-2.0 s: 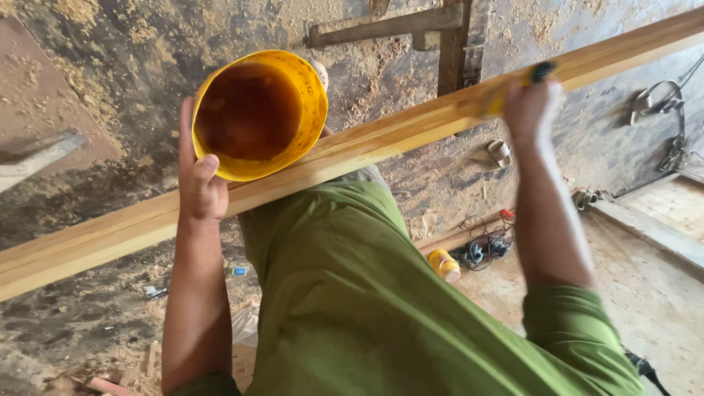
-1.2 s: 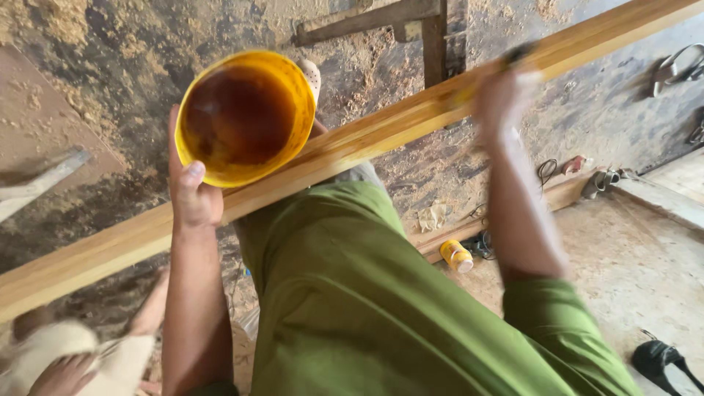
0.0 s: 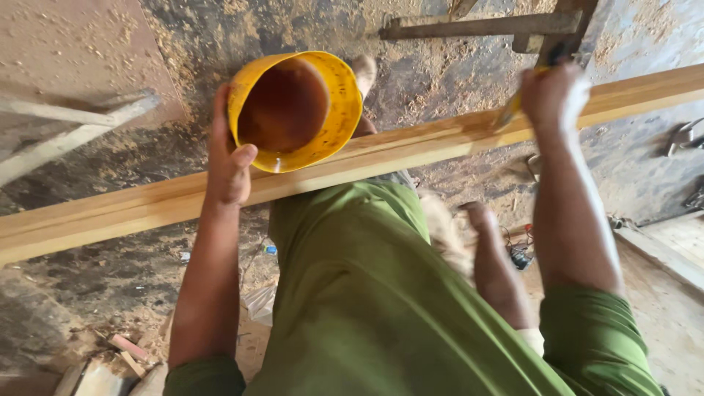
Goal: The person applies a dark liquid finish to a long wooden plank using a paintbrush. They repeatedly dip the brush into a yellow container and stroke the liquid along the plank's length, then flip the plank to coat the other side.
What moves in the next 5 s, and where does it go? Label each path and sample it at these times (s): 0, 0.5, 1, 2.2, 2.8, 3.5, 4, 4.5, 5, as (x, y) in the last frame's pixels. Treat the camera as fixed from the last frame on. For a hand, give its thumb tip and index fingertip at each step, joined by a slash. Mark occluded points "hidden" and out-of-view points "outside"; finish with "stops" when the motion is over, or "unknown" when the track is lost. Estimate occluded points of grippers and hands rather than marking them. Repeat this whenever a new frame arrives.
yellow plastic container: (295, 111) (367, 93) (391, 80) (349, 99) (256, 160) (278, 189) (177, 175) (92, 182) (104, 170)
yellow paintbrush with black tip: (526, 90) (429, 94) (501, 80) (554, 111) (376, 133) (400, 188) (490, 112) (264, 137) (448, 102)
left hand: (253, 149)/(231, 82) (339, 127)/(303, 61) (367, 112)/(327, 46) (306, 127)/(291, 58) (222, 209)/(225, 158) (245, 250)/(244, 185) (122, 232)/(102, 152) (26, 235)/(27, 149) (43, 225)/(50, 153)
right hand: (532, 71)/(543, 78) (420, 92)/(431, 89) (499, 69)/(501, 73) (554, 92)/(561, 92) (371, 126)/(379, 127) (399, 194)/(402, 198) (495, 102)/(496, 108) (261, 128)/(273, 134) (447, 80)/(453, 110)

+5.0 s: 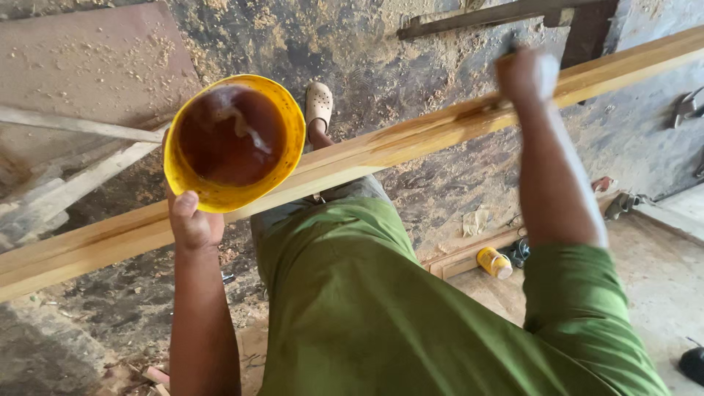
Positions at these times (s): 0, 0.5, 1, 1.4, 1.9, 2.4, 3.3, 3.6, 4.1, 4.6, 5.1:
yellow plastic container: (234, 143) (267, 125) (302, 106) (309, 107) (296, 132) (311, 112) (313, 132) (297, 143) (172, 184) (160, 191) (197, 176)
yellow paintbrush with black tip: (508, 70) (426, 82) (524, 55) (526, 56) (540, 52) (639, 18) (557, 69) (435, 125) (395, 128) (285, 131) (443, 80)
left hand: (194, 194)/(181, 133) (232, 173)/(234, 131) (267, 148)/(266, 109) (276, 151)/(273, 109) (263, 178)/(250, 131) (278, 157)/(278, 119) (277, 181)/(271, 140) (255, 193)/(252, 145) (110, 243)/(105, 156) (92, 250)/(93, 168) (138, 227)/(137, 153)
right hand: (508, 49)/(512, 78) (417, 73)/(434, 75) (523, 40)/(513, 41) (522, 53)/(531, 71) (533, 47)/(546, 48) (647, 10)/outside (563, 55)/(562, 68) (433, 113)/(440, 124) (402, 105)/(411, 120) (277, 138)/(288, 147) (439, 68)/(447, 78)

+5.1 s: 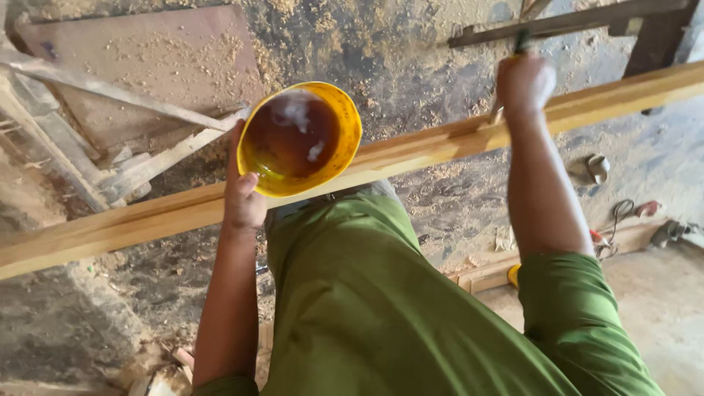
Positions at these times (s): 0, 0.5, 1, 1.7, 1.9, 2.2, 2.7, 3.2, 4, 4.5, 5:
yellow plastic container: (299, 139) (306, 130) (290, 145) (215, 166) (193, 167) (172, 162) (175, 159) (199, 166) (227, 153) (222, 155) (225, 175)
yellow paintbrush with black tip: (508, 75) (413, 105) (407, 110) (435, 111) (306, 138) (318, 121) (226, 155) (249, 160) (319, 165) (395, 173) (364, 183)
left hand: (254, 175)/(247, 116) (267, 169)/(258, 114) (254, 192)/(248, 146) (163, 211)/(161, 150) (141, 212)/(139, 151) (128, 203)/(116, 144) (140, 194)/(119, 130) (165, 195)/(146, 130) (202, 183)/(176, 114) (183, 184)/(174, 120) (168, 206)/(176, 139)
right hand: (506, 63)/(512, 73) (414, 93)/(417, 95) (408, 95)/(413, 105) (433, 99)/(438, 110) (316, 126)/(326, 134) (322, 114)/(327, 115) (220, 144)/(230, 150) (249, 152)/(258, 155) (326, 154)/(326, 165) (405, 163)/(407, 169) (367, 197)/(366, 194)

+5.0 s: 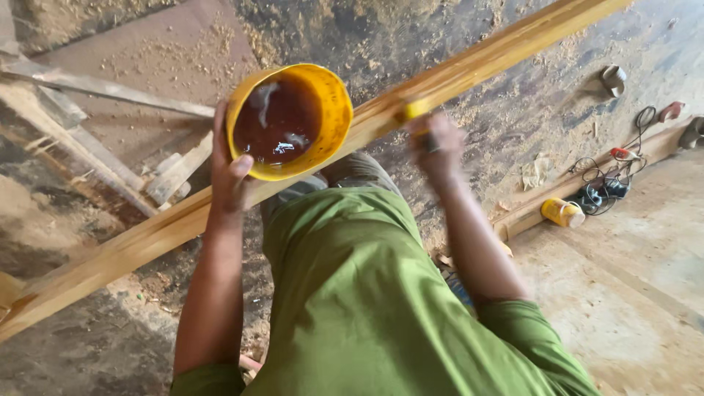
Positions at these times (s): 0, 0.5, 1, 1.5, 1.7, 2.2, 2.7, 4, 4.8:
yellow plastic container: (289, 121) (308, 149) (288, 155) (246, 135) (229, 137) (204, 143) (200, 150) (185, 188) (78, 213)
yellow paintbrush with black tip: (416, 117) (566, 46) (374, 73) (380, 89) (336, 100) (372, 83) (394, 68) (260, 118) (208, 114)
left hand: (247, 158)/(230, 97) (279, 196)/(264, 149) (250, 202)/(223, 141) (200, 178)/(184, 115) (180, 181)/(168, 120) (154, 189)/(147, 129) (149, 199)/(143, 142) (165, 250)/(158, 208) (31, 281)/(33, 216)
right hand: (421, 130)/(420, 127) (573, 34)/(575, 35) (371, 64)/(380, 72) (376, 68)/(395, 88) (329, 104)/(339, 113) (365, 71)/(377, 77) (391, 48)/(405, 49) (256, 117)/(268, 122) (206, 129)/(221, 126)

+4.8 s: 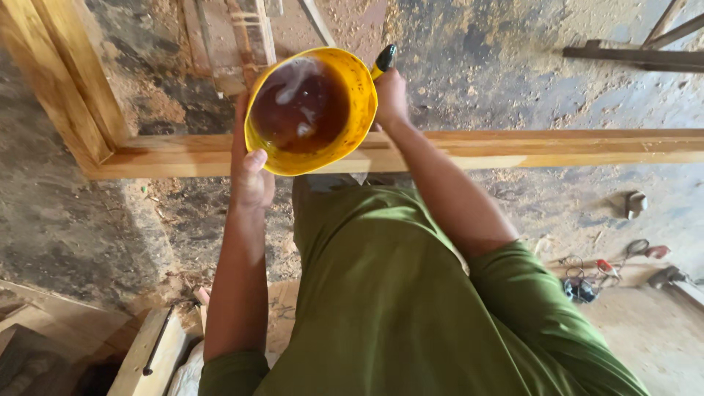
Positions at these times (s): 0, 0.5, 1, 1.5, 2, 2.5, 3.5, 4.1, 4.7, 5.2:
yellow plastic container: (310, 111) (303, 119) (250, 126) (218, 136) (253, 124) (342, 124) (450, 158) (437, 165) (423, 162) (350, 186)
yellow paintbrush with black tip: (380, 68) (459, 91) (426, 98) (319, 79) (509, 116) (577, 135) outside (524, 121) (645, 176) (482, 170)
left hand: (264, 154)/(252, 90) (255, 160)/(250, 99) (208, 179)/(214, 136) (176, 188)/(184, 145) (198, 167)/(206, 109) (293, 157)/(292, 84) (422, 183)/(414, 119) (405, 189)/(404, 142) (387, 195)/(387, 148) (308, 224)/(315, 172)
right hand: (372, 81)/(381, 84) (454, 85)/(468, 87) (419, 86)/(424, 94) (319, 80)/(325, 88) (503, 103)/(514, 110) (582, 122)/(612, 120) outside (529, 128)/(531, 134) (649, 166)/(636, 169) (496, 178)/(494, 169)

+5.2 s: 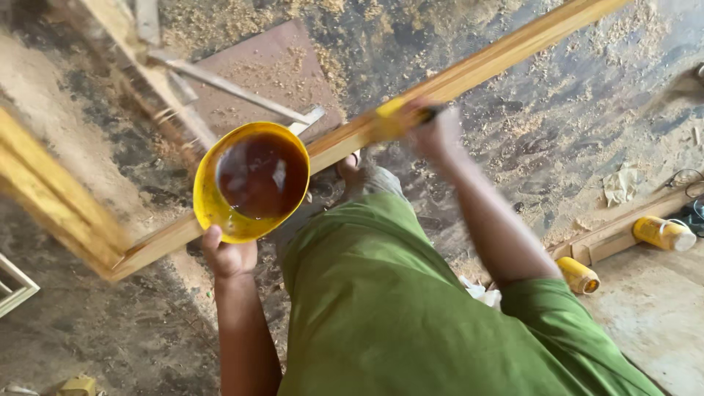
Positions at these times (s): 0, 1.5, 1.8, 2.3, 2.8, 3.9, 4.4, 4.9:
yellow plastic container: (252, 183) (140, 252) (132, 260) (112, 276) (111, 277) (102, 199) (110, 183) (132, 167)
yellow paintbrush with black tip: (398, 118) (266, 201) (386, 149) (266, 179) (329, 100) (129, 190) (169, 158) (279, 122)
left hand: (215, 226)/(219, 185) (95, 303)/(111, 254) (92, 318)/(107, 266) (80, 345)/(84, 285) (84, 339)/(90, 287) (80, 235)/(67, 185) (94, 215)/(72, 170) (95, 207)/(99, 165)
right hand: (414, 117)/(408, 111) (275, 197)/(273, 194) (379, 144)/(380, 146) (276, 177)/(272, 166) (324, 100)/(336, 101) (124, 187)/(126, 181) (163, 151)/(165, 148) (281, 107)/(279, 105)

